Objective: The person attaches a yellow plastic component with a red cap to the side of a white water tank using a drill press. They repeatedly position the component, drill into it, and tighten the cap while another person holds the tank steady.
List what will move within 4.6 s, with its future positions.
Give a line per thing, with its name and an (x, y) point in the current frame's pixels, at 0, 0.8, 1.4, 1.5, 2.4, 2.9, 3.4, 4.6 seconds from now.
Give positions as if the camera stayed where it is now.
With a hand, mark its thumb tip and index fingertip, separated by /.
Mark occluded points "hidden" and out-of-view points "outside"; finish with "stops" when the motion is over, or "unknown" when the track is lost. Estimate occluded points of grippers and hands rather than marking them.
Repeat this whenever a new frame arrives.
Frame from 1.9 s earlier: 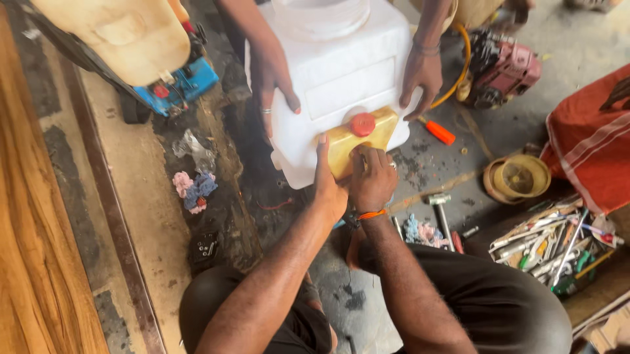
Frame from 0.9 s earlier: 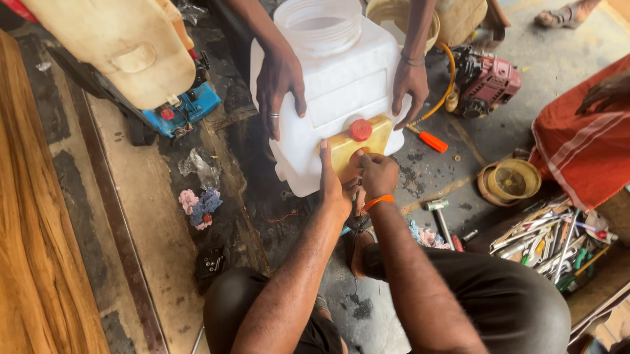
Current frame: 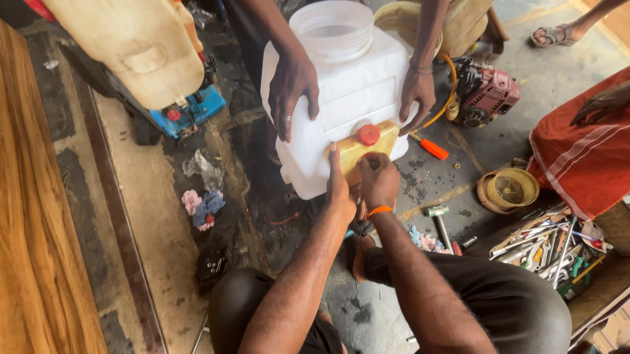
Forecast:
left hand: (330, 149)/(353, 158) (333, 148)/(357, 160) (330, 149)/(353, 156) (329, 150)/(355, 157) (359, 157)/(355, 165) (352, 170)/(355, 172) (343, 171)/(357, 178) (347, 167)/(360, 173)
right hand: (362, 161)/(367, 160) (369, 154)/(365, 160) (363, 159)/(366, 161) (365, 157)/(364, 160) (370, 175)/(367, 159) (361, 160)/(366, 161) (371, 163)/(375, 159) (359, 158)/(365, 163)

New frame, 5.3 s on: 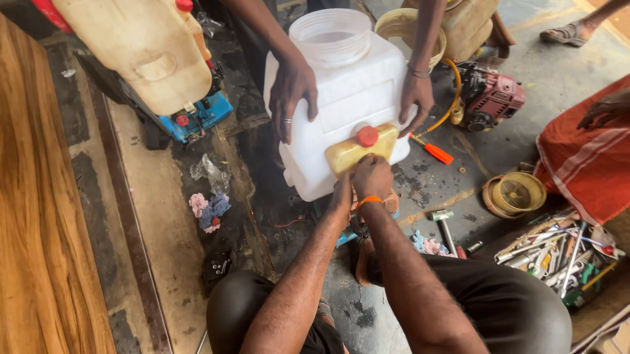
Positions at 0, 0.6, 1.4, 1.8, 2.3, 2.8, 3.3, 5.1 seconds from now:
white plastic sprayer tank: (340, 101) (340, 101) (340, 101) (340, 101) (340, 101) (340, 101) (340, 101) (354, 126)
small yellow tank with red cap: (363, 152) (361, 152) (359, 161) (362, 161) (359, 163) (368, 157) (367, 157) (375, 181)
left hand: (349, 161)/(363, 180) (349, 163)/(365, 182) (305, 185)/(304, 194) (180, 270)/(165, 275) (268, 217)/(256, 201) (353, 165)/(359, 132) (355, 165)/(356, 134) (363, 98)/(348, 64)
right hand: (370, 153)/(368, 159) (366, 156)/(369, 164) (358, 173)/(366, 168) (357, 170)/(360, 165) (354, 172)/(358, 169) (354, 172)/(362, 169) (355, 172)/(363, 166) (515, 309)/(523, 271)

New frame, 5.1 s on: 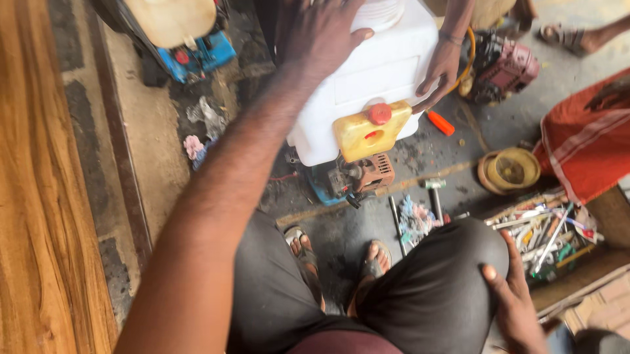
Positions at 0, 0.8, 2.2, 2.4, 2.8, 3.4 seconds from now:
white plastic sprayer tank: (359, 71) (371, 102) (370, 111) (368, 108) (370, 106) (386, 70)
small yellow tank with red cap: (373, 131) (380, 168) hidden hidden hidden hidden
left hand: (371, 39)/outside (297, 31)/(302, 31) (325, 171)/(281, 151) (328, 176)/(282, 154) (329, 173)/(288, 151) (352, 135)/(309, 125)
right hand: (491, 264)/(505, 233) (438, 197)/(422, 204) (391, 182)/(381, 184) (349, 190)/(351, 185) (329, 179)/(327, 166) (346, 185)/(341, 177)

